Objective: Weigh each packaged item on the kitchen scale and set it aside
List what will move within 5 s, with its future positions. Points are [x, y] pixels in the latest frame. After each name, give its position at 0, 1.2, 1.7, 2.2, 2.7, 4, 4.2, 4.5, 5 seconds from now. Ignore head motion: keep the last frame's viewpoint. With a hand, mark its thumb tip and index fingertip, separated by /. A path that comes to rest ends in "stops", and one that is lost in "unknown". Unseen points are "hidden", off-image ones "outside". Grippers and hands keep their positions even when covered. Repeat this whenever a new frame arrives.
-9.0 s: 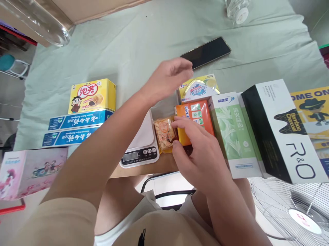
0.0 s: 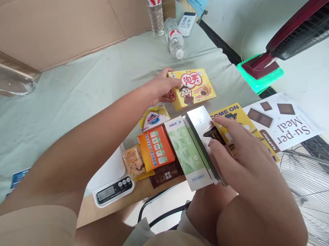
yellow cream puff snack box: [191, 88] [194, 98] stops
blue toothpaste box: [40, 201] [40, 201] [40, 201] [40, 201] [43, 202] [64, 186] [81, 178] [86, 177] [85, 178]
left hand: [179, 88]/[179, 75] [170, 94]/[173, 88] outside/[3, 223] [41, 202]/[47, 191] [52, 199]/[51, 192] [47, 225]/[51, 193] [73, 211]/[79, 180] [72, 198]/[81, 181] [78, 190]/[77, 180]
right hand: [214, 139]/[210, 121] [209, 156]/[199, 127] [72, 231]/[68, 208] [79, 207]/[69, 191] [78, 201]/[73, 188] [84, 203]/[73, 186] [101, 196]/[94, 177] [104, 205]/[98, 188] [94, 207]/[99, 186]

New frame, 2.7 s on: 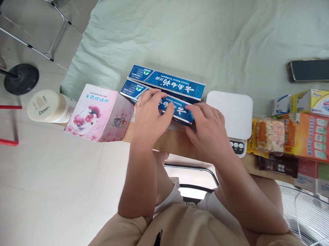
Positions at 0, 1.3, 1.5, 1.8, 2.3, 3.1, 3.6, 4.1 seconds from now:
blue toothpaste box: [158, 102] [262, 98] [256, 103] [246, 107] [245, 107] [233, 103] [244, 99] [285, 63]
left hand: [170, 105]/[170, 98] [240, 125]/[227, 98] [260, 131]/[250, 104] [252, 117]/[242, 107] [233, 114]/[228, 103] [235, 119]/[228, 104] [246, 116]/[242, 97] [312, 103]/[280, 68]
right hand: [188, 123]/[183, 109] [284, 131]/[315, 105] [278, 135]/[296, 112] [248, 144]/[258, 126] [251, 140]/[256, 124] [234, 139]/[236, 117] [250, 133]/[251, 116] [290, 131]/[296, 112]

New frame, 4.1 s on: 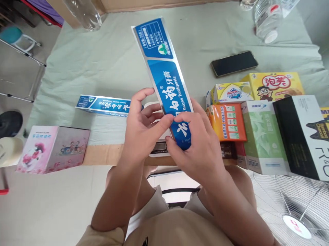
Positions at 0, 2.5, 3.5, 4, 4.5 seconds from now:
blue toothpaste box: [166, 82] [199, 71] stops
blue toothpaste box: [107, 106] [107, 106] [107, 106] [107, 111] [124, 98]

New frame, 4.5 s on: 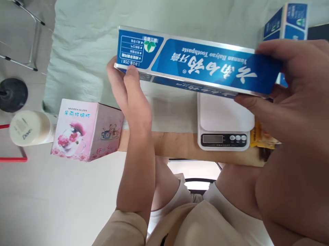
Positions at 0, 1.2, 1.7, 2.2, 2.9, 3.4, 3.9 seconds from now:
blue toothpaste box: [198, 65] [220, 88] [222, 89] [222, 88] [229, 82] [282, 51] outside
left hand: [131, 71]/[133, 63] [165, 74]/[164, 93] [155, 65]/[159, 73] [166, 63]/[167, 84] [181, 35]/[175, 60] [310, 22]/[258, 47] unknown
right hand: [230, 98]/[245, 49] [276, 102]/[281, 73] unknown

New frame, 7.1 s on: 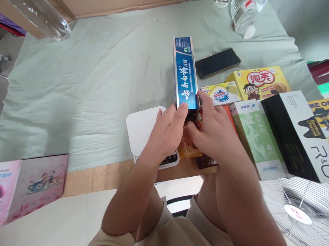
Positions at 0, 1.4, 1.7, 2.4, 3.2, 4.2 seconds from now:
blue toothpaste box: [186, 74] [182, 78] [182, 78] [183, 79] [21, 187] [21, 187]
pink glass cup box: [28, 188] [28, 188] [28, 188] [28, 188] [28, 188] [26, 172]
right hand: [191, 123]/[193, 94] [185, 122]/[181, 99] [188, 118]/[185, 98] [192, 118]/[186, 98] [58, 201]/[58, 184] [59, 185]/[30, 161]

